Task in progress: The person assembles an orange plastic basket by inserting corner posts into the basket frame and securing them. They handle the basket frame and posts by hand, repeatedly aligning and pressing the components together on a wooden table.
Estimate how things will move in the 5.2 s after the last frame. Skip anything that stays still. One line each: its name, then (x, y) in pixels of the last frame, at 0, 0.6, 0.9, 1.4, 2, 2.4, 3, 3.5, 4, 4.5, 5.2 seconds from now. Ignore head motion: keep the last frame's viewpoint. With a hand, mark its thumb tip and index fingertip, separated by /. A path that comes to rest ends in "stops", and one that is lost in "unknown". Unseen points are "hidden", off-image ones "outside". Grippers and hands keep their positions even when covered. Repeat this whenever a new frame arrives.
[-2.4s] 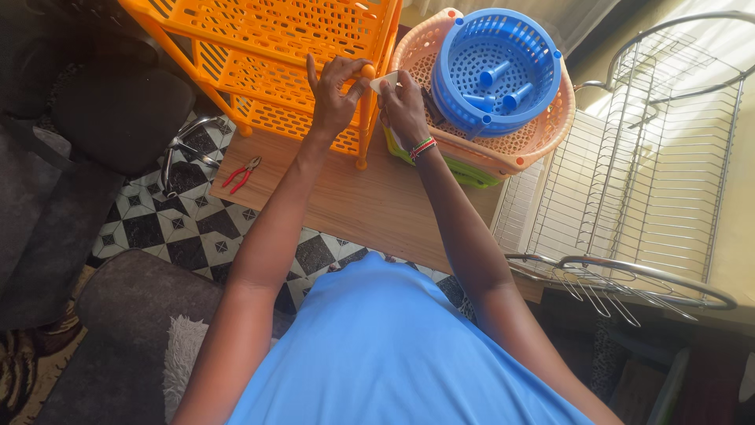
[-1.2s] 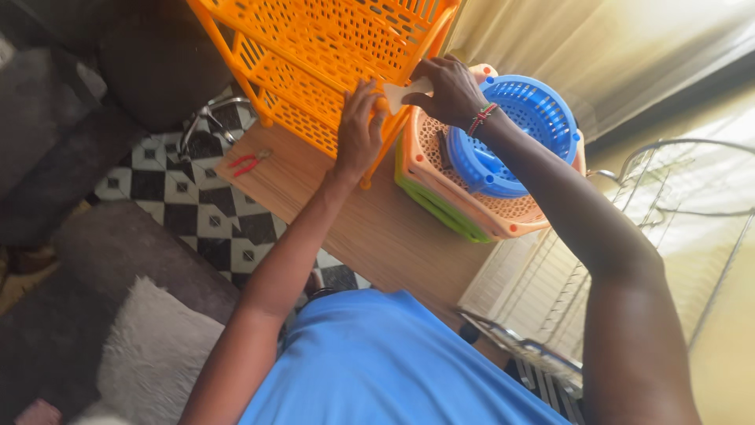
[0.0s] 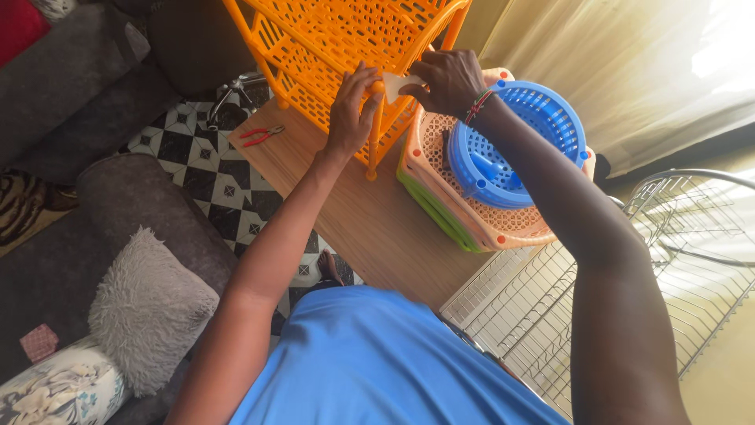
white plastic scraper: (400, 85) (394, 99) (441, 38) (372, 28) outside outside outside outside outside outside outside
orange post cap: (377, 87) (367, 89) (375, 81) (348, 51) (357, 20) (363, 2) stops
left hand: (381, 94)/(378, 81) (372, 91)/(373, 75) (377, 94)/(377, 73) (355, 56)/(341, 40) (318, 28)/(313, 30) (312, 28)/(313, 24) outside outside outside outside (317, 1)/outside
right hand: (401, 90)/(415, 76) (398, 105)/(412, 101) (434, 54)/(435, 64) (351, 55)/(348, 41) outside outside outside outside outside outside outside

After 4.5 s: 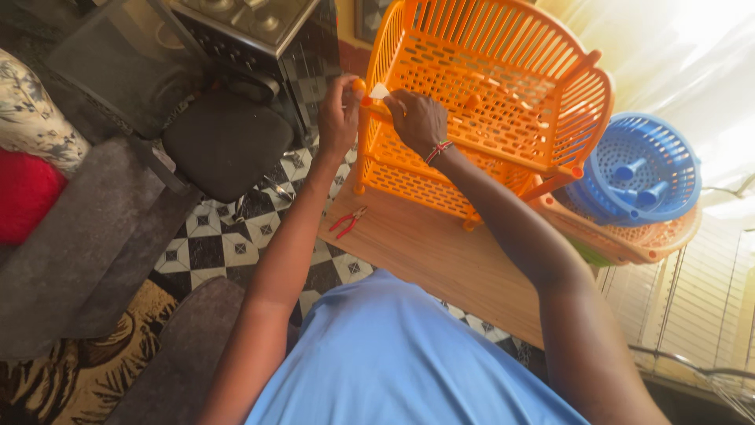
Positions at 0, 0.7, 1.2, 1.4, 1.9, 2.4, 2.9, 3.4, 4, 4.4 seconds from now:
white plastic scraper: (381, 93) (490, 71) (494, 105) (519, 91) (627, 15) (595, 46) (591, 47) (587, 46) (596, 43) (588, 50)
orange post cap: (359, 86) (466, 93) stops
orange post cap: (593, 56) (593, 56) (593, 56) (593, 56) (593, 56) (593, 56) (590, 29) (589, 32) (596, 25) (583, 32)
left hand: (363, 88)/(356, 77) (468, 116)/(469, 84) (467, 111)/(478, 94) (465, 111)/(476, 97) (501, 65)/(505, 59) (572, 24)/(581, 21) (579, 38)/(586, 32) (573, 45)/(584, 40) (578, 36)/(586, 35) (567, 40)/(586, 26)
right hand: (387, 99)/(392, 99) (481, 90)/(490, 74) (492, 117)/(496, 114) (512, 95)/(519, 87) (631, 21)/(622, 25) (606, 53)/(598, 61) (595, 49)/(597, 56) (592, 53)/(608, 53) (600, 49)/(595, 58) (599, 53)/(588, 56)

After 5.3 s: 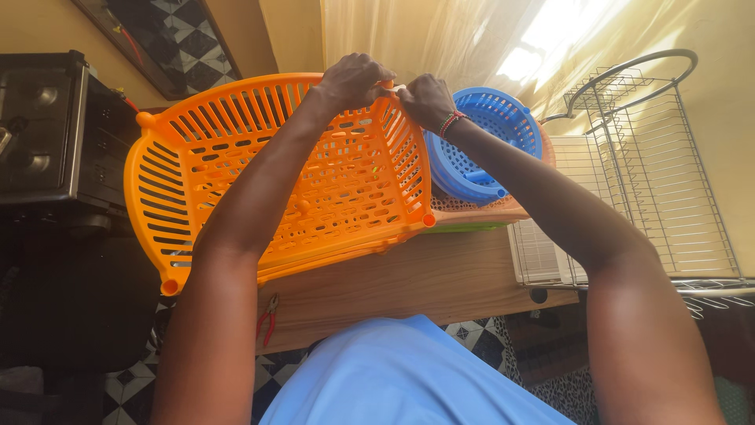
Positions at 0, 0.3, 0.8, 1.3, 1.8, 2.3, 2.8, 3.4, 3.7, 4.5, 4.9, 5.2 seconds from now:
white plastic scraper: (398, 90) (397, 78) (402, 93) (399, 93) (402, 98) (396, 97) (395, 98) (394, 99) (420, 79) (231, 159) (213, 168) (175, 135)
orange post cap: (144, 119) (144, 119) (144, 119) (144, 119) (144, 119) (144, 119) (144, 119) (144, 119) (144, 119) (144, 119) (144, 119) (170, 124)
left hand: (389, 94)/(391, 81) (391, 86)/(397, 72) (373, 88)/(393, 69) (377, 102)/(392, 79) (380, 114)/(391, 82) (387, 108)/(389, 85) (373, 97)/(384, 98) (375, 94)/(382, 87) (401, 74)/(404, 64) (200, 121)/(220, 130) (136, 113)/(134, 98) (179, 125)/(174, 117)
right hand: (402, 90)/(412, 109) (402, 82)/(405, 98) (410, 97)/(412, 105) (407, 99)/(410, 107) (427, 106)/(407, 95) (404, 107)/(413, 103) (400, 97)/(410, 90) (398, 103)/(393, 99) (422, 97)/(431, 71) (258, 171)/(240, 140) (230, 183)/(223, 151) (194, 138)/(181, 127)

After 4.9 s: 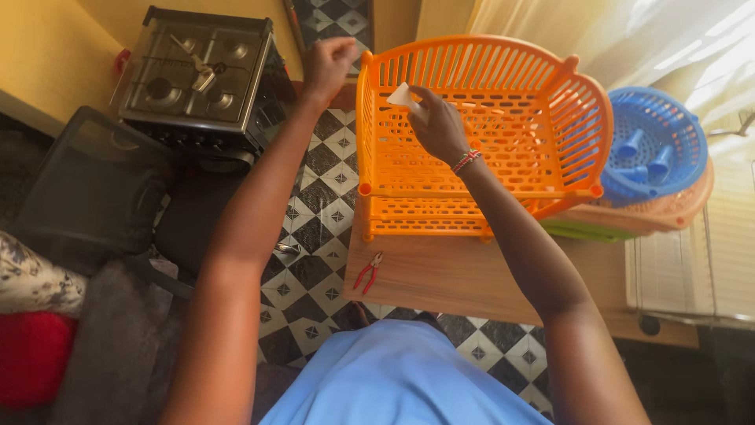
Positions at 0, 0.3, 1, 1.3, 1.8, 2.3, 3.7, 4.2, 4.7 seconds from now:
white plastic scraper: (405, 99) (389, 64) (376, 64) (378, 63) (442, 103) (423, 140) (551, 47) (552, 57) (546, 63)
orange post cap: (571, 64) (571, 64) (571, 64) (571, 64) (571, 64) (571, 64) (528, 51) (532, 56) (521, 62)
orange post cap: (366, 58) (359, 69) (361, 69) (359, 69) (442, 141) hidden hidden hidden hidden
left hand: (354, 48)/(353, 38) (363, 73)/(359, 67) (368, 61)/(353, 71) (364, 72)/(360, 66) (377, 90)/(379, 77) (394, 111)/(398, 104) (526, 49)/(536, 45) (528, 50)/(536, 48) (519, 66)/(528, 61)
right hand: (414, 114)/(416, 87) (401, 69)/(396, 58) (389, 65)/(384, 62) (393, 68)/(382, 61) (426, 111)/(432, 106) (416, 146)/(420, 140) (529, 68)/(518, 59) (529, 69)/(515, 59) (523, 75)/(511, 68)

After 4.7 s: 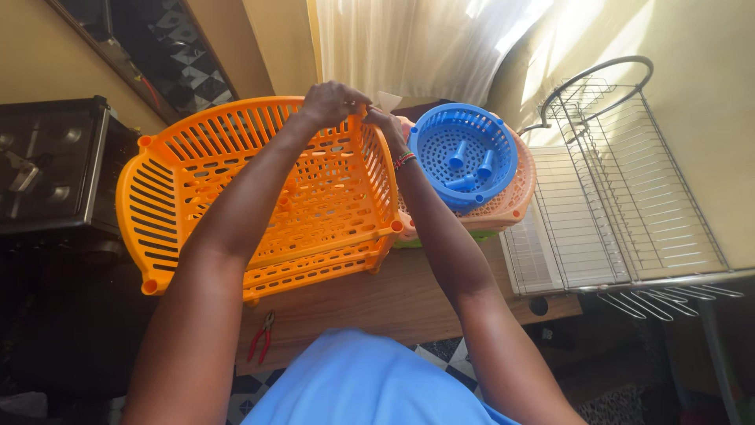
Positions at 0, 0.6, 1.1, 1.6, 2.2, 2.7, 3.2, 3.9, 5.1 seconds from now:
white plastic scraper: (388, 103) (386, 106) (391, 102) (379, 102) (370, 106) (367, 110) (365, 115) (358, 117) (355, 149)
orange post cap: (360, 109) (359, 111) (359, 107) (348, 108) (347, 113) (351, 116) (351, 111) (362, 105) (326, 200)
left hand: (361, 111)/(370, 104) (353, 117)/(360, 113) (359, 109)/(364, 107) (345, 98)/(357, 84) (342, 101)/(355, 93) (354, 85)/(358, 94) (348, 119)/(359, 108) (357, 110)/(364, 106) (326, 201)/(330, 180)
right hand: (369, 118)/(359, 111) (367, 121)/(359, 115) (370, 119)/(360, 107) (361, 120)/(351, 109) (384, 125)/(378, 116) (382, 104)/(374, 105) (375, 112)/(379, 122) (362, 115)/(369, 121) (357, 175)/(352, 168)

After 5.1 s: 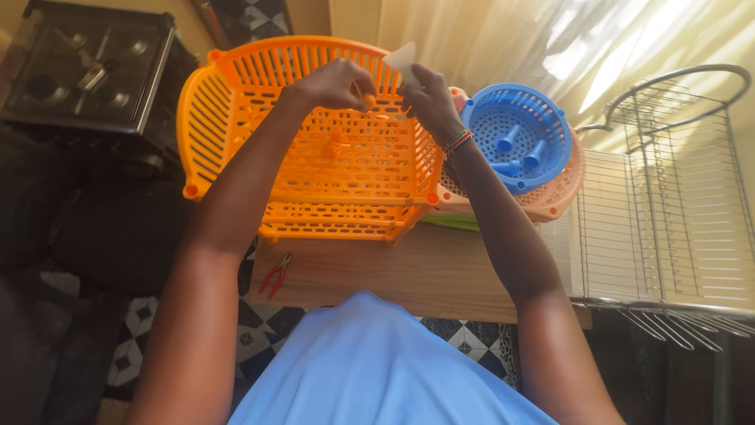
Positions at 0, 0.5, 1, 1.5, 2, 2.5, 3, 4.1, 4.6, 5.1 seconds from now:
white plastic scraper: (403, 61) (368, 99) (310, 160) (305, 226) (328, 221) (343, 212) (332, 249) (316, 306) stops
orange post cap: (368, 102) (332, 97) hidden hidden hidden hidden hidden hidden hidden hidden
left hand: (365, 112)/(372, 94) (337, 106)/(339, 91) (286, 141)/(289, 140) (289, 216)/(287, 211) (306, 211)/(303, 208) (320, 201)/(315, 197) (305, 245)/(300, 239) (308, 298)/(305, 286) (261, 233)/(257, 219) (270, 192)/(258, 163)
right hand: (400, 86)/(396, 81) (379, 121)/(370, 100) (350, 165)/(350, 160) (342, 225)/(343, 220) (360, 215)/(361, 216) (371, 206)/(374, 207) (369, 248)/(366, 247) (330, 301)/(330, 292) (312, 251)/(309, 243) (266, 195)/(262, 178)

